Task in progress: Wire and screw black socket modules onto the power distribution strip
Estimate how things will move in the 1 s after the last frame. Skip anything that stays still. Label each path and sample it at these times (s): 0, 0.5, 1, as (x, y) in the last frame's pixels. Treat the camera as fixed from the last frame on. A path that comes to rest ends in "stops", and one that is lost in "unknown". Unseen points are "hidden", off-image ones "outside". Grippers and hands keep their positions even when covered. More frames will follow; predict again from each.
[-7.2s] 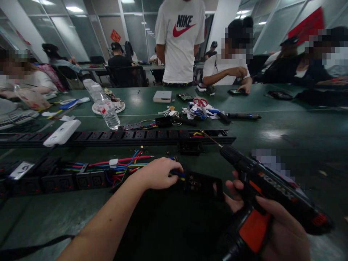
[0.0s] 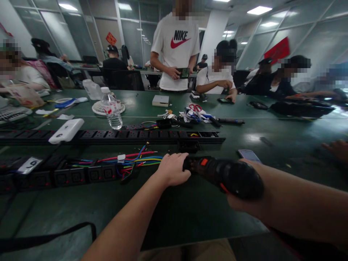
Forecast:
black and orange cordless screwdriver: hidden (220, 195) (221, 216)
black end socket module: (189, 164) (198, 164) (202, 166)

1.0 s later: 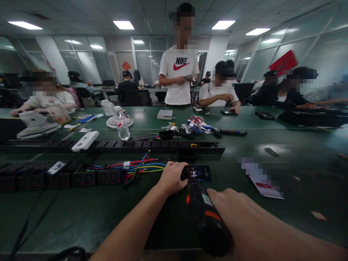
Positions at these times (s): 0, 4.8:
black and orange cordless screwdriver: (205, 215) (217, 210)

